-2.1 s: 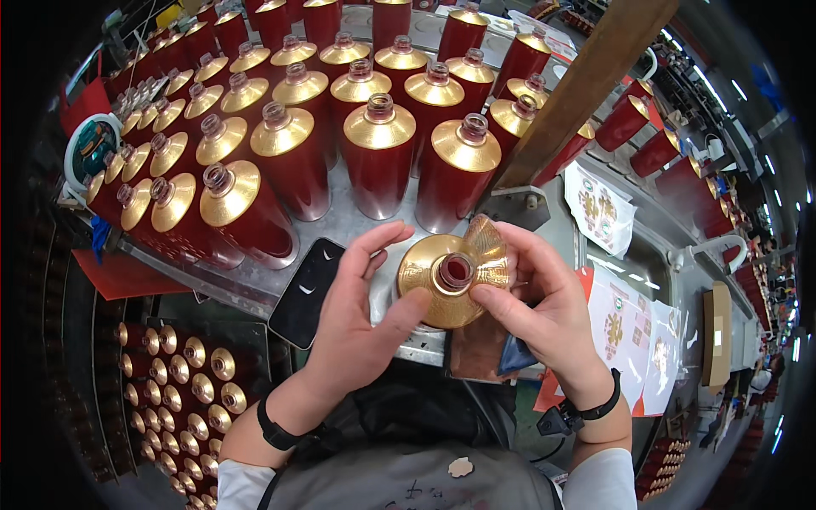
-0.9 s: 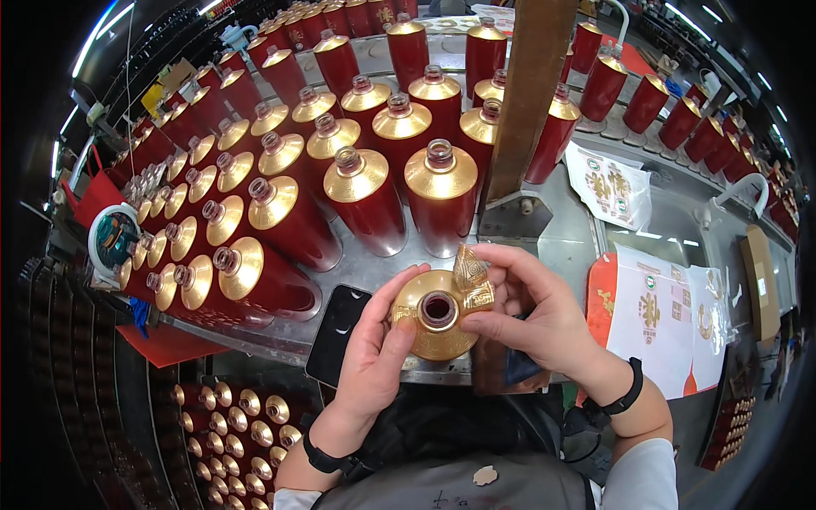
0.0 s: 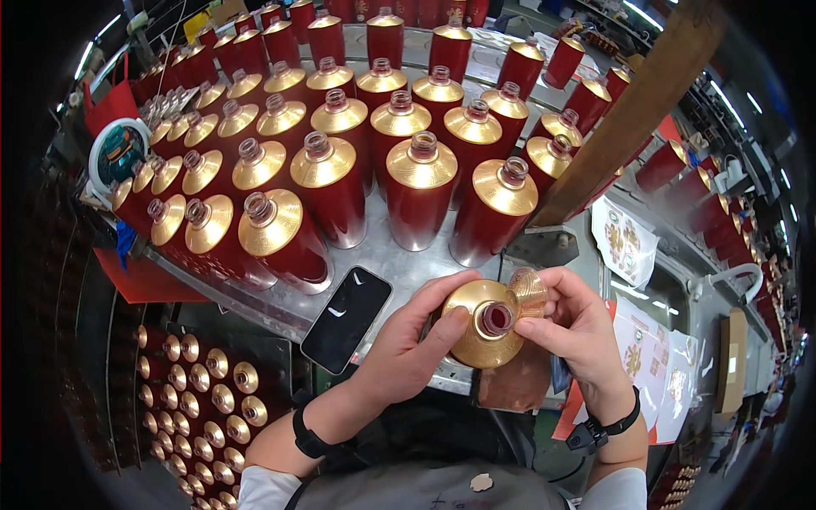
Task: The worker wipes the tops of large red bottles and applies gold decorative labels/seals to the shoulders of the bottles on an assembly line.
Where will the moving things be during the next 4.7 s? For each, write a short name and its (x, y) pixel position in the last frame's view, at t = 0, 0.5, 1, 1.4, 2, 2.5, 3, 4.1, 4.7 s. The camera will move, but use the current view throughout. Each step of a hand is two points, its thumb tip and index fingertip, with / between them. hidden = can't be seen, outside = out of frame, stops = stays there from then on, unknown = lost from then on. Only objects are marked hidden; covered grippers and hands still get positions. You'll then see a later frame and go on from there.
gold patterned decal: (528, 297) (534, 297) (538, 296) (540, 294) (541, 290) (541, 286) (539, 284) (519, 295) (504, 294)
left hand: (460, 313)/(478, 278) (478, 318)/(484, 278) (473, 322)/(484, 277) (480, 336)/(486, 277) (471, 314)/(485, 278) (468, 309)/(485, 274) (482, 335)/(477, 269) (484, 367)/(478, 273) (477, 373)/(466, 257)
right hand: (520, 326)/(524, 284) (525, 328)/(522, 298) (526, 327)/(522, 306) (525, 326)/(517, 296) (525, 327)/(518, 287) (527, 325)/(523, 279) (527, 325)/(522, 276) (520, 328)/(513, 277) (506, 323)/(501, 265)

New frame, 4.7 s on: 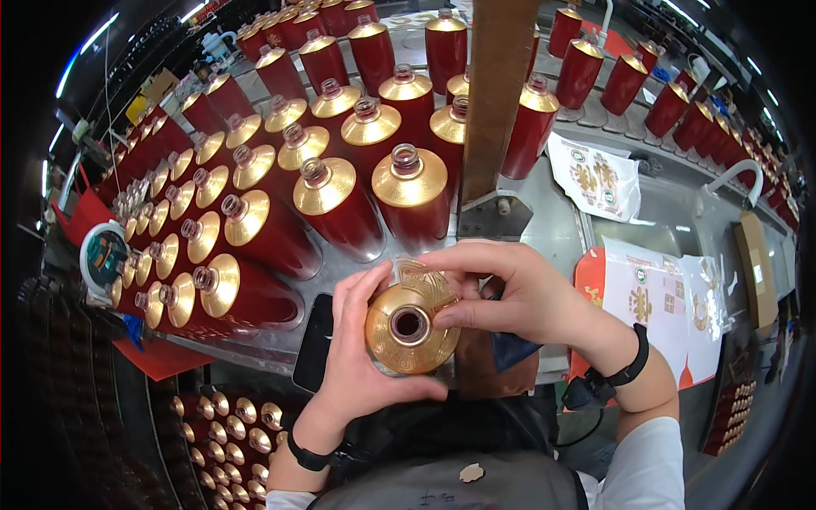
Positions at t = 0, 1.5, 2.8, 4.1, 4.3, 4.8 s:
red bottle with gold shoulder: (411, 326) (397, 319) (398, 310) (399, 311) (399, 311) (394, 304)
left hand: (439, 374)/(384, 265) (421, 369)/(365, 269) (410, 334)/(380, 264) (410, 343)/(379, 268) (417, 345)/(380, 265) (412, 352)/(373, 260)
right hand: (442, 321)/(418, 262) (442, 341)/(410, 277) (441, 322)/(411, 253) (434, 317)/(413, 251) (434, 317)/(414, 247) (426, 314)/(413, 251)

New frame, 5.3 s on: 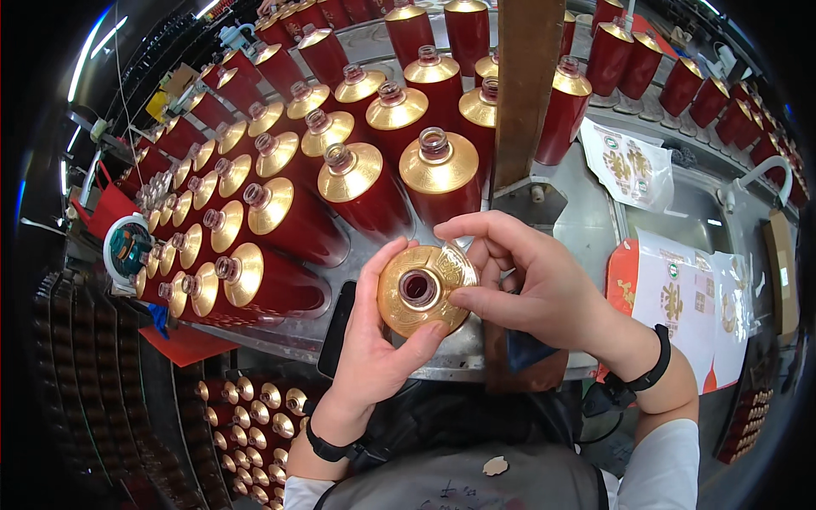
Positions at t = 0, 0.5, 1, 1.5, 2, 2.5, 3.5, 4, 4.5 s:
gold patterned decal: (454, 272) (448, 273) (447, 269) (447, 273) (446, 273) (446, 275) (444, 293) stops
left hand: (445, 324)/(403, 244) (430, 333)/(392, 239) (432, 315)/(392, 237) (444, 337)/(393, 242) (428, 308)/(387, 238) (427, 313)/(388, 236) (431, 358)/(407, 250) (430, 362)/(404, 250) unknown
right hand: (461, 299)/(448, 237) (457, 300)/(442, 235) (458, 293)/(442, 230) (453, 302)/(433, 231) (455, 301)/(434, 230) (461, 291)/(443, 224) (440, 331)/(437, 251) (443, 329)/(432, 253) (440, 320)/(435, 258)

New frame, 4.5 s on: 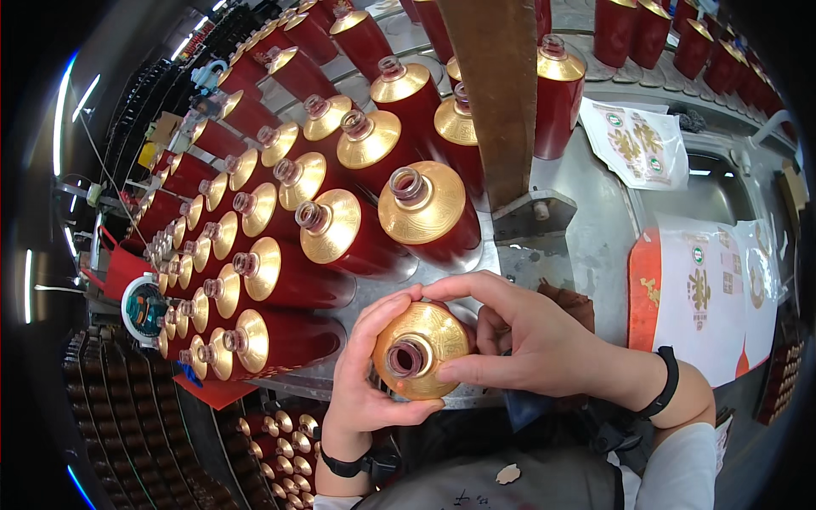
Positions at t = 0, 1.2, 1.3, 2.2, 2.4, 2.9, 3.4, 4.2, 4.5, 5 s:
red bottle with gold shoulder: (425, 348) (427, 348) (425, 349) (425, 349) (426, 349) (428, 348) (437, 346) (451, 332) (460, 328) (461, 338)
gold patterned decal: (445, 344) (445, 347) (444, 346) (448, 347) (449, 347) (452, 346) (463, 330) (446, 332) (454, 327) (455, 337)
blue squeegee: (525, 407) (545, 358) (521, 361) (515, 325) (516, 305) (507, 314) (480, 376) (478, 411) (456, 408) (444, 426)
right hand: (444, 378)/(434, 304) (541, 372)/(523, 310) (521, 388)/(501, 322) (503, 348)/(491, 312) (510, 328)/(498, 295) (497, 330)/(494, 293) (514, 378)/(482, 368) (533, 392)/(480, 394) (516, 399)/(460, 389) (500, 412)/(454, 400)

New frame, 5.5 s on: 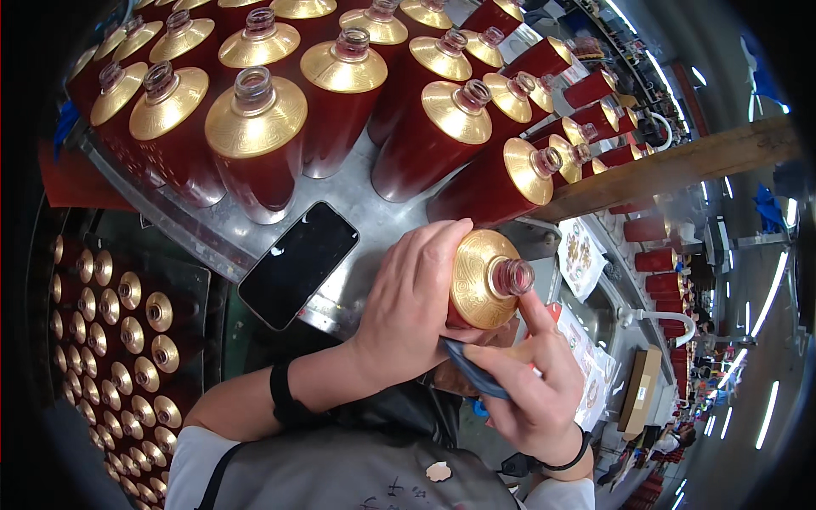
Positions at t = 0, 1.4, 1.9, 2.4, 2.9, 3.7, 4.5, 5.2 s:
red bottle with gold shoulder: (482, 280) (477, 294) (480, 295) (480, 285) (472, 286) (470, 288) stops
gold patterned decal: (474, 278) (465, 291) (469, 291) (468, 283) (467, 284) (459, 286) (456, 286) (451, 285)
blue squeegee: (473, 370) (483, 368) (487, 361) (465, 379) (470, 369) (456, 378) (488, 350) (485, 346)
left hand: (486, 324)/(468, 219) (485, 329)/(484, 237) (495, 338)/(479, 238) (490, 321)/(468, 221) (469, 330)/(483, 232) (486, 334)/(462, 225) (480, 334)/(469, 231) (464, 334)/(476, 229)
right hand: (488, 373)/(474, 347) (484, 380)/(474, 360) (490, 367)/(485, 345) (479, 384)/(473, 360) (479, 375)/(472, 349) (477, 377)/(459, 357) (486, 371)/(485, 332) (481, 353)/(481, 325)

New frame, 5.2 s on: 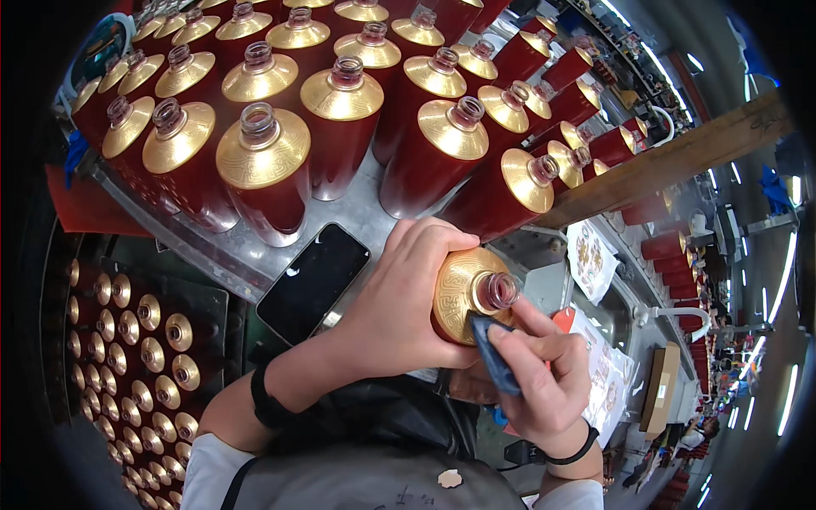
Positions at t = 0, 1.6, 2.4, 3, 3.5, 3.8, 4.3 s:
red bottle with gold shoulder: (471, 297) (466, 298) (470, 295) (471, 300) (473, 312) stops
gold patterned decal: (458, 296) (458, 297) (460, 294) (462, 299) (466, 311) stops
blue squeegee: (493, 353) (484, 384) (532, 362) (482, 384) (509, 369) (511, 385) (482, 393)
left hand: (473, 343)/(478, 241) (468, 344)/(474, 244) (477, 350)/(467, 227) (485, 354)/(473, 248) (466, 363)/(489, 257) (482, 365)/(473, 259) (492, 355)/(463, 259)
right hand: (491, 361)/(487, 333) (489, 388)/(480, 356) (513, 368)/(517, 340) (492, 375)/(492, 345) (498, 372)/(501, 344) (493, 386)/(488, 356) (479, 393)/(483, 361)

